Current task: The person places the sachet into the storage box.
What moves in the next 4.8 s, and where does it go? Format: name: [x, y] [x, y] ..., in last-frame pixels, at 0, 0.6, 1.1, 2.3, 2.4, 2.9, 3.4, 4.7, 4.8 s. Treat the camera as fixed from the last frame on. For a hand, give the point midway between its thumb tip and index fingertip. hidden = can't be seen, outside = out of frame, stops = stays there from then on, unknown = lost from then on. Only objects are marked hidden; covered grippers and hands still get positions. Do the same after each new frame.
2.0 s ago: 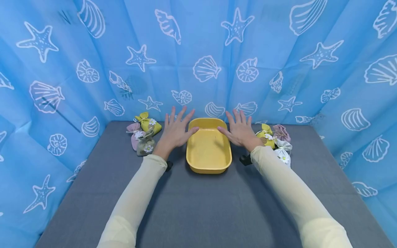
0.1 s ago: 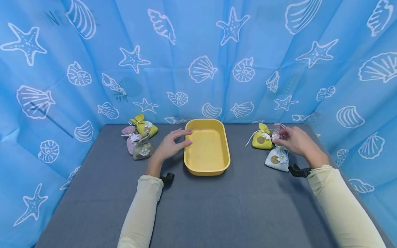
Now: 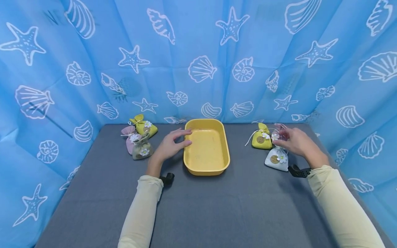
white sachet: [277, 159] [277, 159] [276, 160] [259, 141] [257, 139] [244, 130] [226, 123] [210, 128] [210, 128]
right hand: [279, 138] [281, 143] [279, 145] [265, 131] [263, 130] [252, 118] [233, 110] [211, 119] [211, 120]

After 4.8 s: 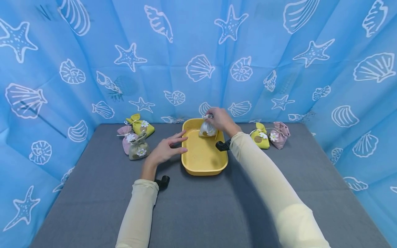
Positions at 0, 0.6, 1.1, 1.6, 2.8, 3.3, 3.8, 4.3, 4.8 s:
dusty pink sachet: [279, 136] [279, 136] [279, 136] [279, 136] [279, 136] [279, 136] [279, 138] [280, 136] [272, 126]
right hand: [209, 119] [211, 119] [210, 118] [221, 116] [280, 123] [285, 129] [286, 130] [289, 128] [283, 118]

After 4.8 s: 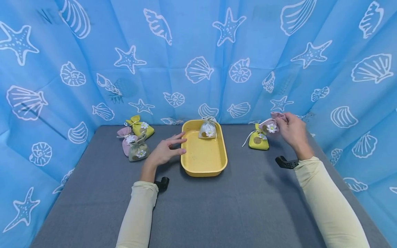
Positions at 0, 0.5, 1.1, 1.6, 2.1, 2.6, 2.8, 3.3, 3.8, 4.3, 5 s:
dusty pink sachet: [269, 127] [250, 122] [227, 124] [211, 130] [210, 137] [209, 141] stops
right hand: [281, 119] [257, 112] [231, 115] [217, 121] [213, 127] [211, 133] [211, 133] [211, 129] [226, 124] [250, 120] [261, 123]

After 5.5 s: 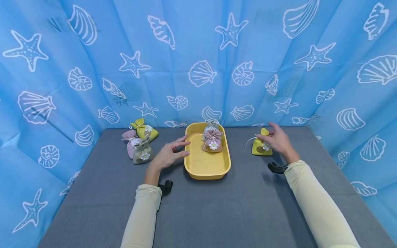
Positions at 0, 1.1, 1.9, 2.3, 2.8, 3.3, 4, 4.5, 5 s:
yellow sachet: [261, 145] [261, 147] [237, 130] [225, 132] [216, 144] [214, 154] stops
right hand: [267, 129] [266, 137] [243, 121] [230, 124] [222, 137] [216, 142] [217, 150] [216, 144] [224, 141]

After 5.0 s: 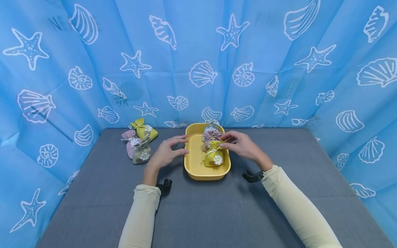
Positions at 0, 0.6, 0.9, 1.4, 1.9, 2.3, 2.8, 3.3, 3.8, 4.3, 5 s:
olive grey sachet: [142, 154] [142, 154] [142, 154] [142, 154] [142, 154] [142, 154] [146, 152] [152, 141] [163, 130] [181, 116] [197, 119]
left hand: [192, 146] [182, 136] [180, 135] [175, 133] [162, 131] [151, 138] [148, 141] [151, 129] [165, 116] [185, 100] [203, 108]
right hand: [224, 142] [230, 148] [230, 153] [229, 157] stops

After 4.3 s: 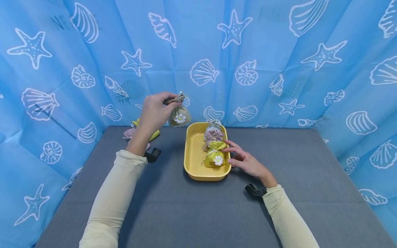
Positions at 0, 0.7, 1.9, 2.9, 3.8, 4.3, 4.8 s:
olive grey sachet: [179, 116] [197, 118] [199, 132] stops
left hand: [184, 100] [204, 108] [209, 123] [209, 129] [197, 118] [173, 117] [148, 117]

